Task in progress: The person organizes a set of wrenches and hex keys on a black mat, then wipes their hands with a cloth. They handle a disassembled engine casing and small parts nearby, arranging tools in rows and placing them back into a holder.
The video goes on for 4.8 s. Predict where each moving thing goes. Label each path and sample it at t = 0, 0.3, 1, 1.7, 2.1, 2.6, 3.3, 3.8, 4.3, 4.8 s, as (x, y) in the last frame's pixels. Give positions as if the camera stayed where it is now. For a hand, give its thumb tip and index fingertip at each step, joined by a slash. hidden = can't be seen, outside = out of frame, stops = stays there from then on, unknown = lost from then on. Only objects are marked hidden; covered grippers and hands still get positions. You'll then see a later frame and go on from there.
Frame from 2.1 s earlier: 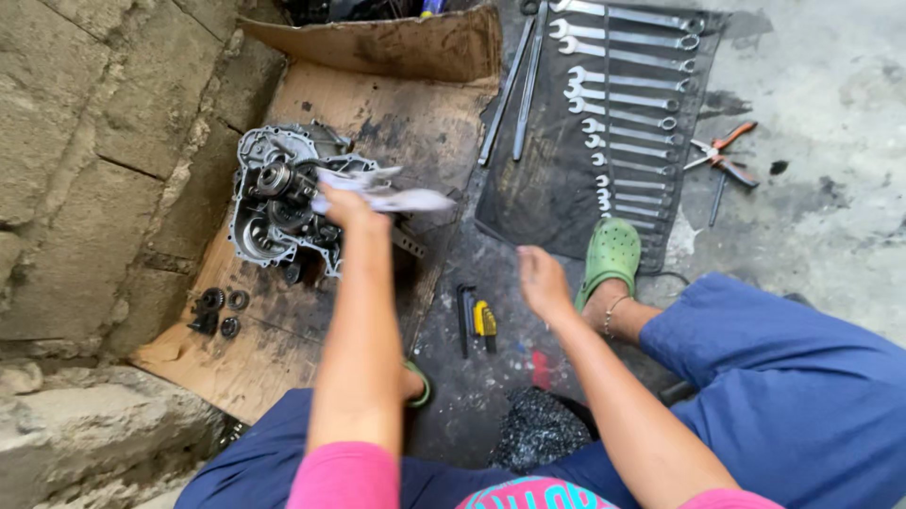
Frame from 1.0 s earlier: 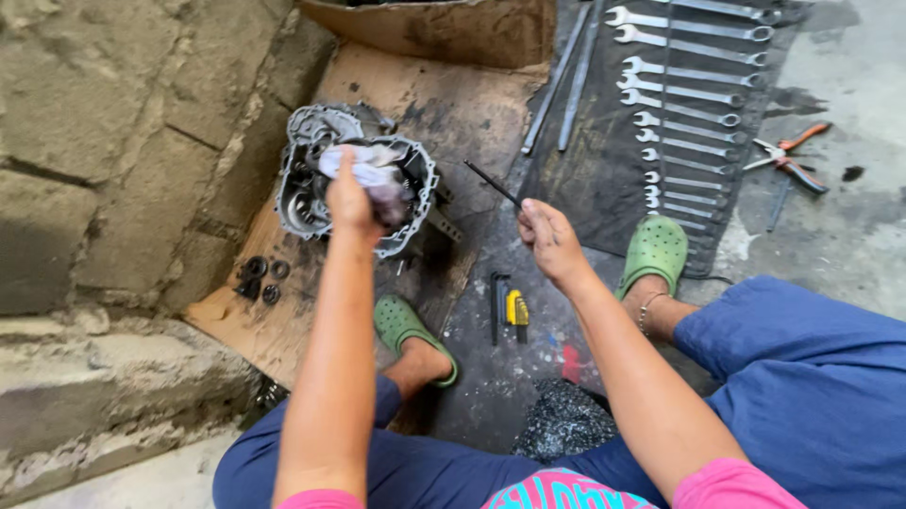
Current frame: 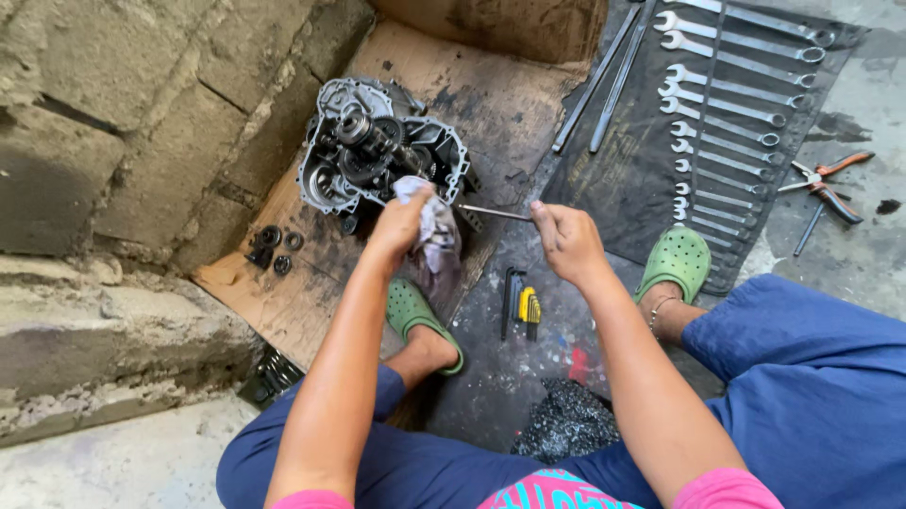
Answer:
stained white cloth rag: (433, 233) (467, 185) (285, 294) (308, 327) stops
long black hex key: (498, 213) (502, 222) (531, 251) (513, 248) (514, 272) (539, 262) (535, 195) (512, 160) (482, 197) (479, 190)
hex key set in yellow and black holder: (522, 304) (522, 304) (522, 304) (522, 304) (522, 304) (559, 324) (536, 274) (484, 206) (517, 233) (511, 220)
left hand: (429, 186)/(434, 208) (489, 210)/(480, 216) (299, 299)/(273, 297) (346, 230)/(346, 216) (507, 309)/(500, 279) (531, 313)/(522, 282) (524, 257)/(529, 253) (458, 184)/(468, 185) (497, 208)/(510, 202) (497, 217)/(503, 188)
right hand: (534, 204)/(542, 229) (506, 215)/(509, 229) (533, 259)/(549, 265) (518, 273)/(524, 259) (523, 296)/(532, 284) (552, 285)/(556, 281) (545, 205)/(558, 209) (531, 153)/(552, 150) (507, 191)/(524, 180) (518, 151)/(533, 138)

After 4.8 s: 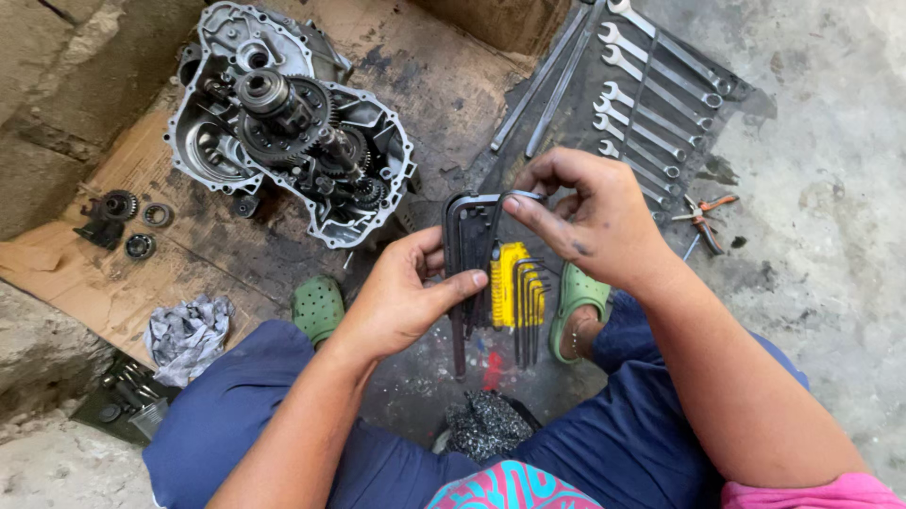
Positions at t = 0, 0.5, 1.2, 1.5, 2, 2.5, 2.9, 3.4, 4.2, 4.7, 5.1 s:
long black hex key: (462, 243) (479, 258) hidden hidden hidden hidden hidden hidden hidden hidden hidden
hex key set in yellow and black holder: (495, 283) (504, 298) (499, 291) (495, 291) (489, 289) (481, 292) (484, 281) (489, 277) (498, 261) (486, 259) (476, 251)
left hand: (482, 280)/(485, 240) (492, 278)/(505, 257) (480, 270)/(491, 258) (481, 285)/(486, 260) (479, 286)/(481, 259) (476, 289)/(480, 258) (478, 289)/(476, 252) (478, 317)/(485, 277) (486, 314)/(488, 287) (503, 313)/(483, 276) (499, 302)/(476, 255)
right hand: (513, 210)/(529, 195) (525, 231)/(542, 224) (530, 235)/(531, 225) (506, 255)/(517, 248) (502, 252)/(496, 248) (502, 249)/(500, 254) (505, 230)/(503, 240) (510, 226)/(504, 235) (487, 255)/(487, 251) (501, 221)/(477, 237) (514, 245)/(484, 237)

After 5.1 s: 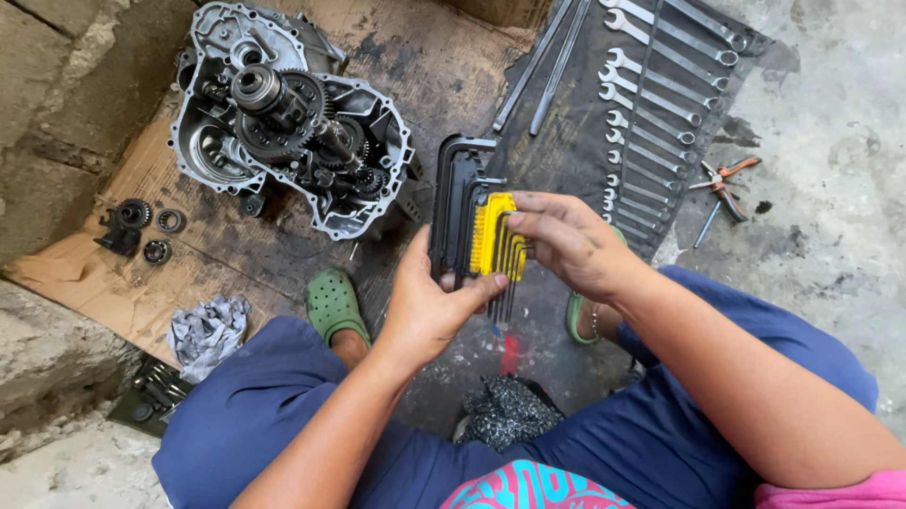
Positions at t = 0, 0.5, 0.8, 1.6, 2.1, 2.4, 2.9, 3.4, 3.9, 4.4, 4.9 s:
left hand: (504, 279)/(477, 232) (500, 272)/(480, 230) (502, 284)/(478, 234) (496, 283)/(452, 231) (495, 282)/(449, 225) (494, 289)/(454, 230) (485, 269)/(457, 244) (488, 272)/(460, 246) (484, 275)/(460, 239) stops
right hand: (516, 218)/(485, 213) (518, 219)/(488, 214) (517, 221)/(486, 216) (505, 249)/(488, 222) (525, 229)/(493, 217) (530, 220)/(491, 217) (512, 241)/(497, 222) (511, 240)/(492, 227) (530, 240)/(499, 225) (525, 233)/(498, 224) (536, 234)/(507, 225)

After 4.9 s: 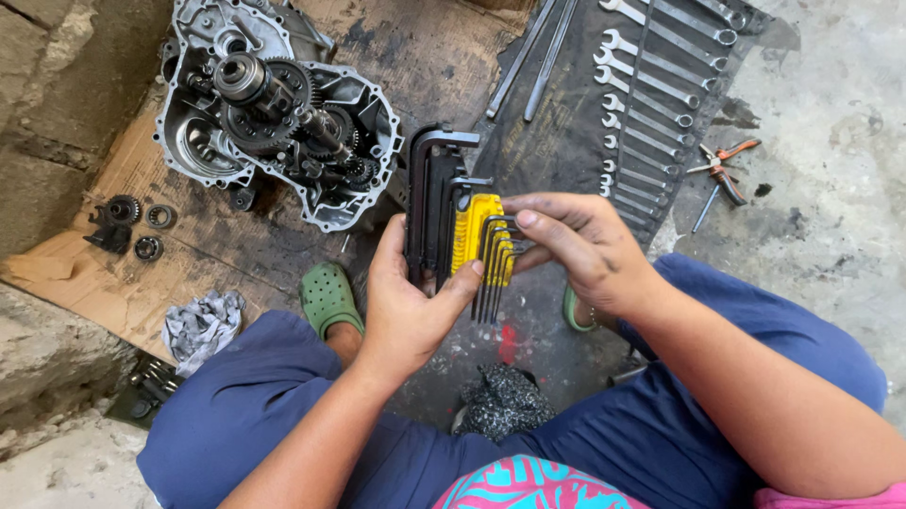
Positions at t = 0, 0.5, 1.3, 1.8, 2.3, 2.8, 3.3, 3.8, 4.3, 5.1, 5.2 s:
right hand: (526, 221)/(497, 212) (524, 217)/(518, 208) (519, 224)/(518, 218) (519, 222)/(517, 222) (517, 222)/(519, 225) (514, 221)/(516, 229) (513, 223)/(517, 229) (516, 223)/(515, 228) (512, 227)/(510, 232) (478, 238)/(480, 238) (472, 237)/(473, 233)

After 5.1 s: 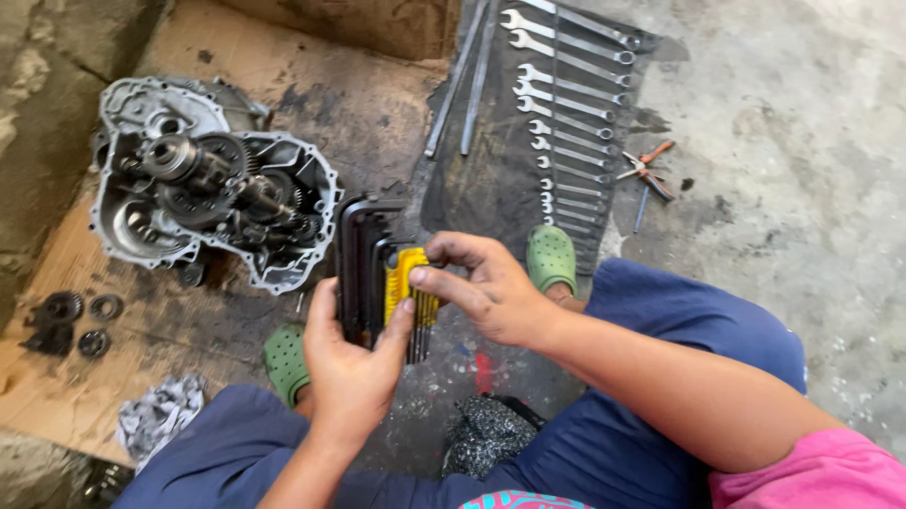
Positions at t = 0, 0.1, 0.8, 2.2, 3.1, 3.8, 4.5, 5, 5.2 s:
hex key set in yellow and black holder: (386, 280) (389, 278) (276, 247) (396, 249) (368, 260) (407, 275) (434, 272) (435, 255) (438, 253)
medium black hex key: hidden hidden (740, 318) (521, 191) (420, 280) (441, 311) (436, 317) (450, 280) (452, 286)
left hand: (408, 303)/(380, 284) (408, 304)/(381, 283) (271, 229)/(274, 215) (396, 259)/(370, 233) (384, 265)/(338, 238) (433, 292)/(389, 251) (426, 300)/(412, 243) (394, 278)/(406, 230) (395, 276)/(407, 229)
right hand: (417, 278)/(420, 277) (409, 278)/(411, 274) (721, 305)/(725, 317) (532, 215)/(522, 207) (452, 340)/(458, 329) (455, 267)/(464, 237) (449, 296)/(445, 275) (494, 267)/(504, 242) (496, 261)/(499, 234)

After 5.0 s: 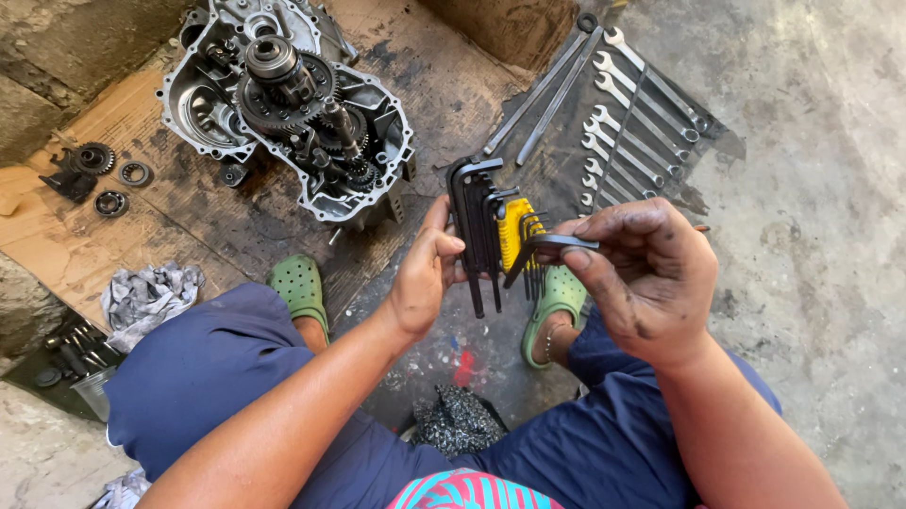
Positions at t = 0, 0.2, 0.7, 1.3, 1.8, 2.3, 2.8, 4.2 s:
hex key set in yellow and black holder: (497, 233) (501, 233) (522, 261) (517, 269) (514, 277) (529, 268) (534, 280) (487, 201)
medium black hex key: (529, 252) (528, 258) (512, 253) (499, 265) (496, 265) hidden hidden hidden
left hand: (453, 239)/(477, 202) (456, 238)/(478, 201) (506, 278)/(505, 221) (500, 268)/(504, 226) (497, 276)/(501, 228) (504, 309)/(505, 232) (512, 329)/(523, 275) (305, 225)/(295, 197)
right hand: (575, 253)/(596, 234) (578, 249)/(592, 226) (549, 214)/(554, 204) (529, 215)/(547, 204) (532, 228)/(512, 227) (549, 206)/(532, 205) (527, 231)/(523, 250) (502, 121)/(492, 130)

